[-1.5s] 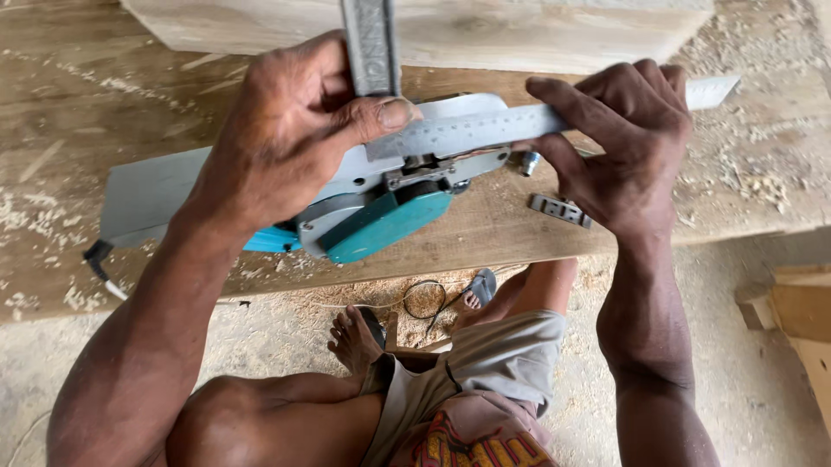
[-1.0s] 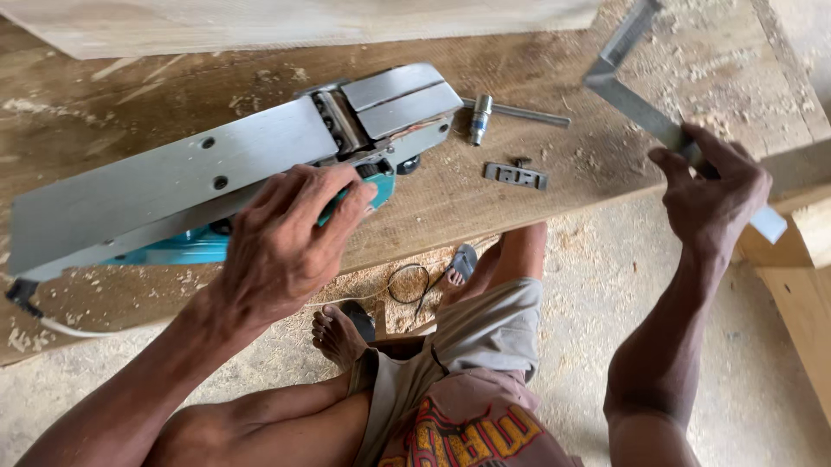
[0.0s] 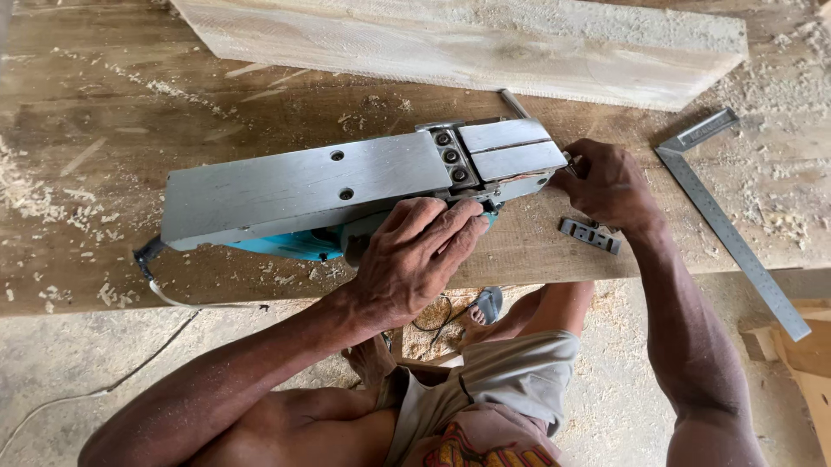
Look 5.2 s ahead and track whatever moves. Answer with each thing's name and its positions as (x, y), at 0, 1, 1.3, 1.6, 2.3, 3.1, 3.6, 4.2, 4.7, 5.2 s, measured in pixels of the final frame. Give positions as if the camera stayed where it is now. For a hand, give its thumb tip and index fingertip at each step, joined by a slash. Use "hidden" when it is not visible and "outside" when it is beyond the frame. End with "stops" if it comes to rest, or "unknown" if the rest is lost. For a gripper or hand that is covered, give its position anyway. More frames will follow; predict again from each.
chrome T-handle socket wrench: (561, 153) (401, 76) (338, 45) (338, 46) (333, 43) (458, 80) (471, 81) (423, 85) outside outside
teal and silver electric planer: (357, 192) (321, 177) (312, 165) (315, 163) (314, 159) (320, 165) (325, 169) (323, 172) (209, 138) (232, 101)
left hand: (465, 245)/(482, 219) (443, 240)/(461, 208) (439, 233)/(453, 195) (438, 233)/(453, 196) (436, 232)/(453, 191) (397, 218)/(425, 194) (290, 195)/(279, 154) (262, 216)/(288, 183) (370, 205)/(361, 152) (373, 167)/(358, 117)
right hand: (551, 178)/(562, 171) (466, 108)/(453, 97) (436, 108)/(423, 90) (437, 112)/(420, 95) (436, 109)/(416, 91) (441, 103)/(430, 84) (421, 104)/(411, 85) (405, 97)/(409, 86) (392, 33)/(376, 26) (375, 23)/(357, 3)

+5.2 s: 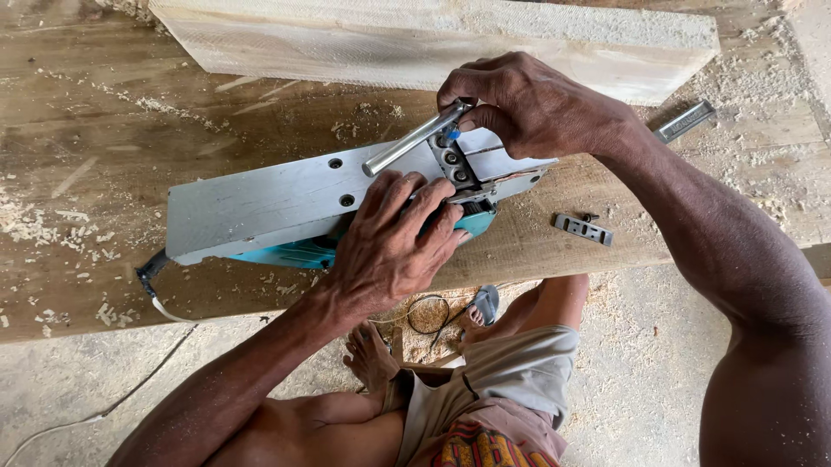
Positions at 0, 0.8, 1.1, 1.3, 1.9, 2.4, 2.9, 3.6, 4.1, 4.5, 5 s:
chrome T-handle socket wrench: (454, 112) (425, 98) (420, 95) (413, 83) (416, 67) (425, 90) (434, 101) (437, 123) (418, 113) (436, 110) (433, 120)
teal and silver electric planer: (351, 202) (329, 189) (325, 189) (323, 188) (317, 198) (324, 186) (316, 179) (317, 179) (311, 180) (311, 191) (302, 198)
left hand: (461, 243)/(452, 206) (439, 233)/(433, 197) (436, 232)/(429, 195) (432, 229)/(427, 192) (428, 239)/(421, 204) (433, 229)/(427, 193) (429, 221)/(420, 183) (423, 223)/(415, 182) (426, 221)/(418, 183) (433, 228)/(425, 195) outside
right hand: (461, 127)/(447, 113) (431, 115)/(414, 102) (427, 107)/(407, 95) (419, 102)/(417, 89) (424, 75)/(431, 90) (430, 105)/(413, 95) (444, 113)/(420, 105) (450, 129)/(418, 128) (432, 123)/(409, 108) (435, 123)/(456, 137) (436, 131)/(446, 146)

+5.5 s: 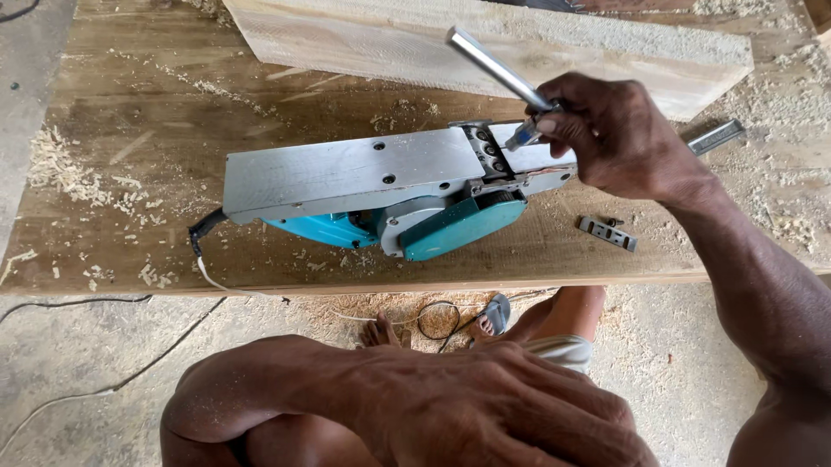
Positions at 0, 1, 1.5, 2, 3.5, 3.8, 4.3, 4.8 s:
chrome T-handle socket wrench: (539, 106) (526, 130) (521, 122) (526, 111) (542, 136) (542, 132) (542, 126) (538, 121)
left hand: outside (493, 245)/(517, 221) (492, 222)/(505, 187) (490, 152)/(480, 106) (443, 93)/(421, 128) (449, 90)/(432, 119) (456, 85)/(451, 93) (475, 98)/(471, 107)
right hand: (548, 119)/(538, 118) (540, 142)/(524, 125) (534, 138)/(511, 122) (525, 133)/(506, 111) (588, 169)/(561, 130) (595, 166)/(566, 137) (588, 161)/(554, 128) (609, 162)/(574, 127)

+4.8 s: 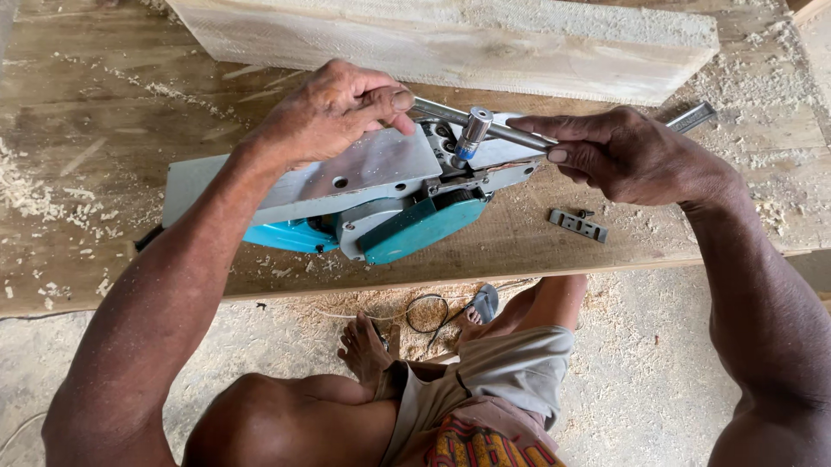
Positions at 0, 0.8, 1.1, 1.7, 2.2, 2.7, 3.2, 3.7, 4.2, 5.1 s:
chrome T-handle socket wrench: (476, 125) (481, 133) (482, 148) (490, 158) (470, 133) (441, 111) (442, 111) (449, 107) (506, 81) outside
teal and silver electric planer: (347, 189) (347, 189) (347, 189) (347, 189) (343, 196) (346, 192) (344, 191) (337, 190) (360, 169) (386, 119)
left hand: (407, 103)/(409, 111) (413, 99)/(389, 131) (420, 104)/(401, 129) (431, 110)/(412, 141) (391, 239)/(403, 184) (388, 211)/(419, 184) (393, 207)/(408, 174) (401, 215)/(427, 175) (440, 164)/(473, 152) (504, 94)/(536, 60)
right hand: (550, 166)/(514, 129) (571, 175)/(538, 163) (576, 193)/(535, 171) (571, 211)/(528, 182) (464, 139)/(468, 143) (441, 127)/(437, 111) (448, 126)/(428, 111) (447, 119)/(447, 114) (510, 90)/(493, 90) outside

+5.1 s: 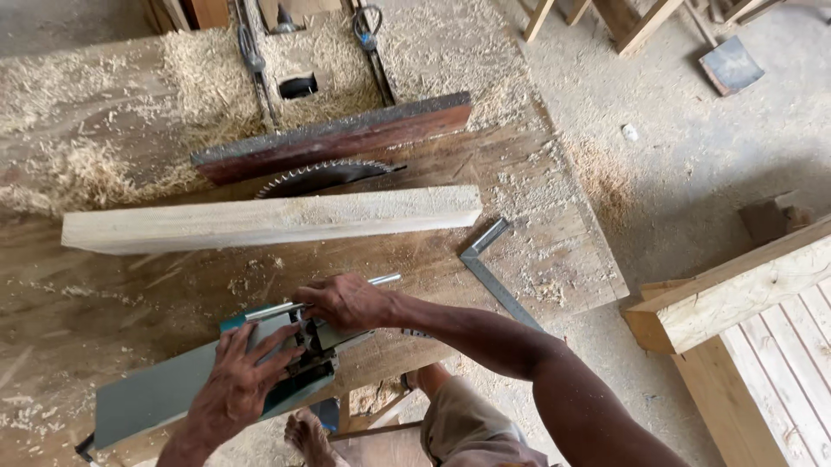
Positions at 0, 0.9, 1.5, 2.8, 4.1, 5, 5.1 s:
chrome T-handle socket wrench: (299, 306) (296, 303) (278, 298) (272, 295) (297, 294) (283, 318) (283, 315)
teal and silver electric planer: (221, 380) (205, 388) (211, 374) (141, 403) (167, 431) (199, 421) (207, 415)
left hand: (283, 375)/(301, 346) (252, 317)/(251, 309) (184, 308)/(194, 304) (176, 279)/(197, 312) (201, 329)/(209, 345) (252, 375)/(199, 356) (216, 393)/(176, 372)
right hand: (302, 315)/(292, 306) (290, 311)/(288, 303) (265, 314)/(267, 306) (275, 309)/(276, 298) (296, 303)/(306, 299) (299, 306)/(279, 314) (298, 311)/(285, 313)

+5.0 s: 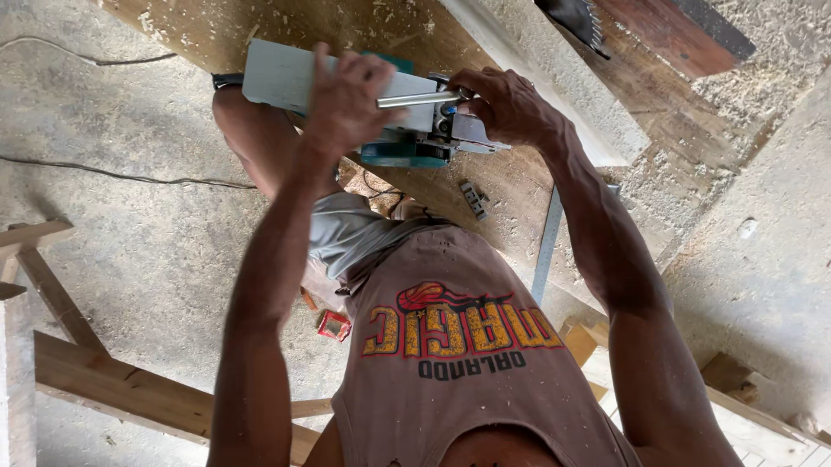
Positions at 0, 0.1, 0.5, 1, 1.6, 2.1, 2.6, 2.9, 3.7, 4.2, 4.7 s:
chrome T-handle socket wrench: (454, 97) (456, 95) (468, 103) (468, 90) (468, 76) (475, 80) (475, 82) (478, 76) (490, 64) (478, 67) (474, 55)
teal and silver electric planer: (364, 106) (370, 108) (373, 103) (379, 90) (383, 82) (384, 99) (387, 101) (388, 99) (382, 107) (376, 100) (375, 91)
left hand: (416, 113)/(392, 65) (389, 101)/(370, 61) (395, 105)/(370, 63) (410, 106)/(385, 74) (414, 65)/(381, 61) (410, 72)/(388, 63) (410, 76)/(382, 69) (417, 54)/(376, 74) (475, 106)/(443, 73) (464, 103)/(432, 78) (471, 96)/(441, 61)
right hand: (471, 100)/(455, 92) (466, 103)/(458, 95) (469, 109)/(462, 102) (474, 98)/(464, 83) (468, 84)/(473, 75) (467, 90)/(477, 77) (470, 88)/(483, 92) (475, 85)/(483, 85) (486, 69)/(489, 67) (476, 69)/(475, 69) (467, 62)/(472, 63)

